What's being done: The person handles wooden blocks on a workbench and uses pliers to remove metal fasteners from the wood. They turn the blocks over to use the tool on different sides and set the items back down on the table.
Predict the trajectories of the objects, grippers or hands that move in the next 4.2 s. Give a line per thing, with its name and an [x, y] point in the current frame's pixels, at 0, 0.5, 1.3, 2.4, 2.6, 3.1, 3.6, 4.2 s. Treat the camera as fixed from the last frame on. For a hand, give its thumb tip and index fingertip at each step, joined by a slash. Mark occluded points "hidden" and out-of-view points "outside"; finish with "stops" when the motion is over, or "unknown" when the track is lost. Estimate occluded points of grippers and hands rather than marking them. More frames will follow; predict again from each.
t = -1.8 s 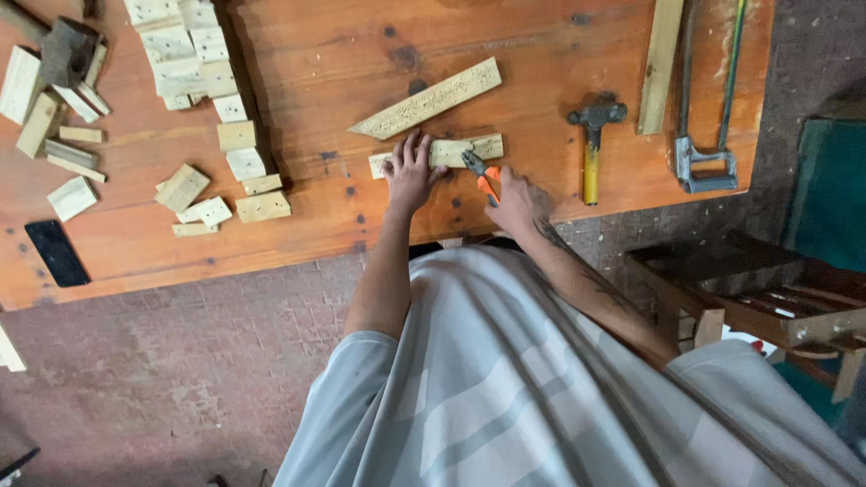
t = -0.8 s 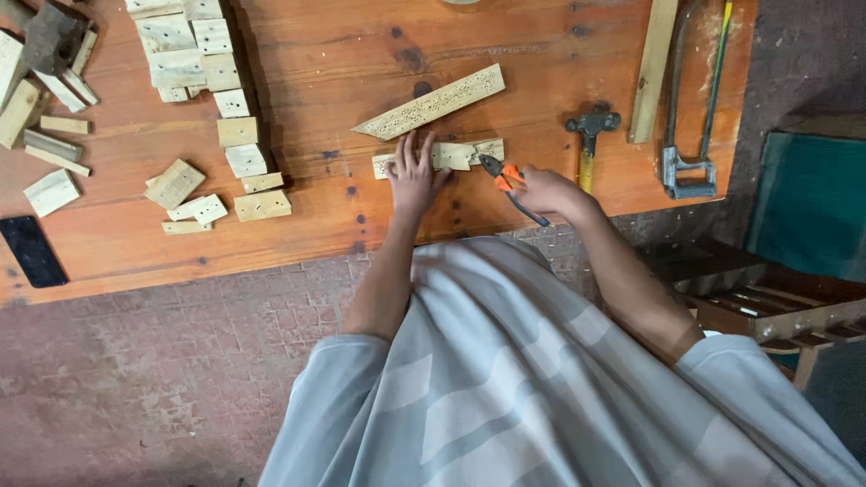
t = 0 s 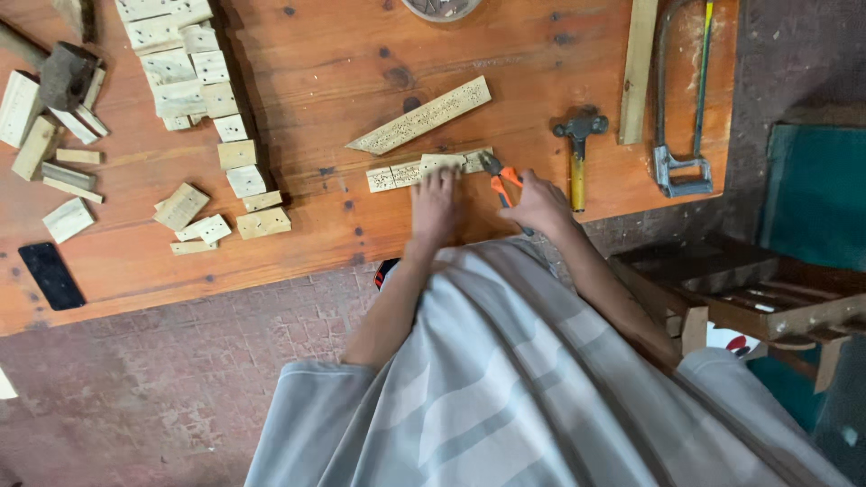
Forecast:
orange-handled pliers: [501, 177] [516, 162] [518, 164] [518, 164] [518, 164] [518, 164] [537, 189] [507, 170]
left hand: [471, 199]/[454, 173] [461, 184]/[450, 152] [428, 184]/[409, 160] [429, 188]/[417, 158] [454, 181]/[444, 149] [456, 173]/[455, 144] [460, 171]/[457, 144] [447, 171]/[440, 141]
right hand: [497, 214]/[521, 184] [506, 190]/[532, 175] [453, 184]/[450, 157] [460, 173]/[463, 169] [454, 166]/[460, 165] [462, 163]/[462, 169] [486, 165]/[498, 152] [499, 200]/[521, 181]

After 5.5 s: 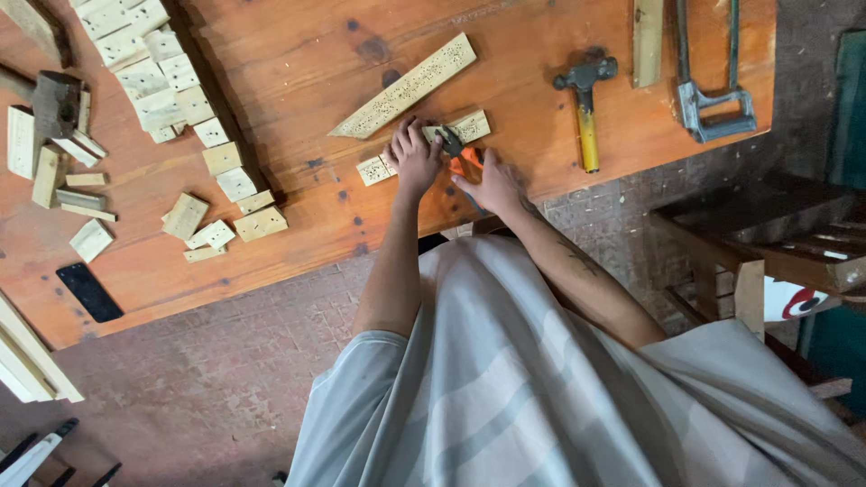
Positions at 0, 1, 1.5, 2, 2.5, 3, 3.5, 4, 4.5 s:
right hand: [450, 177]/[481, 160] [451, 186]/[478, 161] [467, 167]/[482, 156] [448, 194]/[476, 157] [446, 191]/[478, 155] [451, 186]/[478, 159] [478, 153]/[498, 152] [479, 183]/[500, 150] [493, 182]/[497, 135]

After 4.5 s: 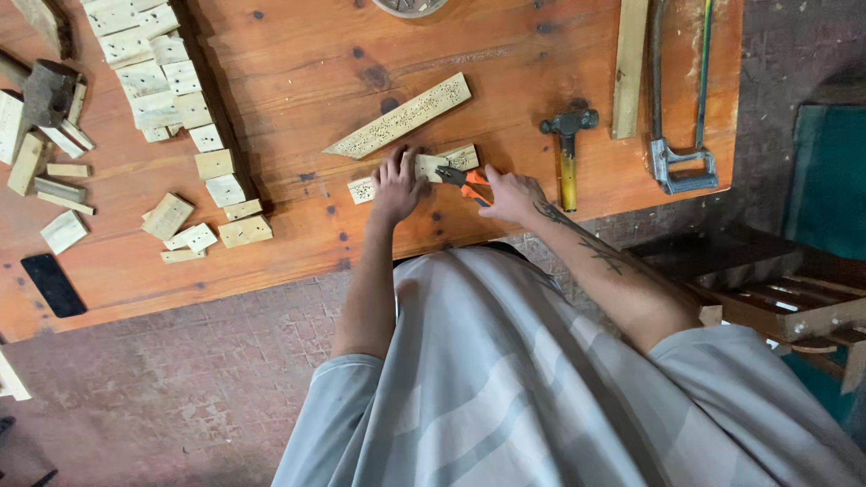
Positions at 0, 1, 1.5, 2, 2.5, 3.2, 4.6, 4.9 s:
orange-handled pliers: [468, 183] [471, 186] [463, 177] [444, 168] [449, 168] [454, 169] [512, 156] [514, 155]
left hand: [427, 178]/[414, 148] [478, 198]/[483, 201] [472, 179]/[481, 187] [454, 171]/[468, 172] [425, 177]/[416, 170] [435, 183]/[418, 148] [440, 195]/[421, 156] [421, 198]/[389, 167]
right hand: [480, 214]/[488, 170] [474, 200]/[481, 185] [458, 169]/[471, 181] [436, 176]/[445, 163] [455, 173]/[465, 173] [469, 174]/[470, 176] [485, 173]/[521, 155] [437, 188]/[442, 157]

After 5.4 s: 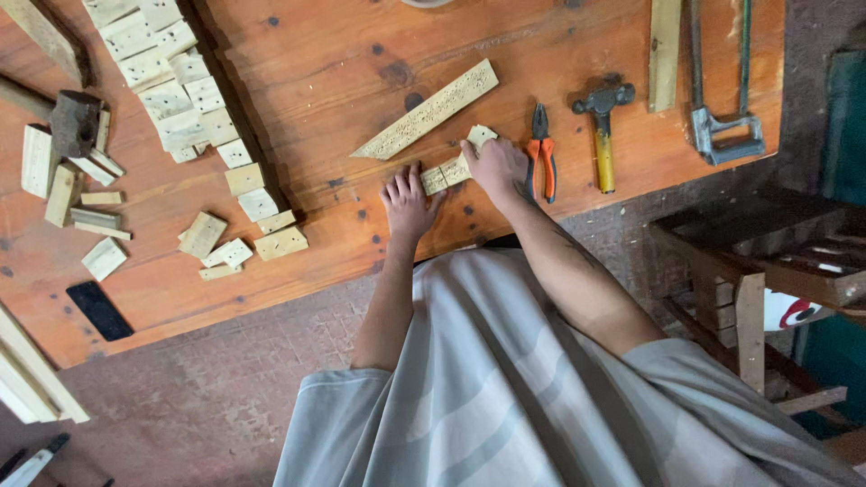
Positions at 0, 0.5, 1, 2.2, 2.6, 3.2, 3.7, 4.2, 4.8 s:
small wooden block with nails: [480, 139] [477, 139] [481, 148] hidden hidden [490, 152] hidden hidden [481, 167]
left hand: [448, 196]/[414, 164] [460, 184]/[439, 151] [458, 181]/[436, 149] [461, 185]/[439, 150] stops
right hand: [462, 145]/[487, 160] [477, 170]/[459, 161] [471, 171]/[466, 159] [476, 189]/[470, 166] [474, 184]/[468, 162] [477, 175]/[465, 163] [477, 179]/[469, 163] [475, 178]/[471, 162] [475, 171]/[471, 155]

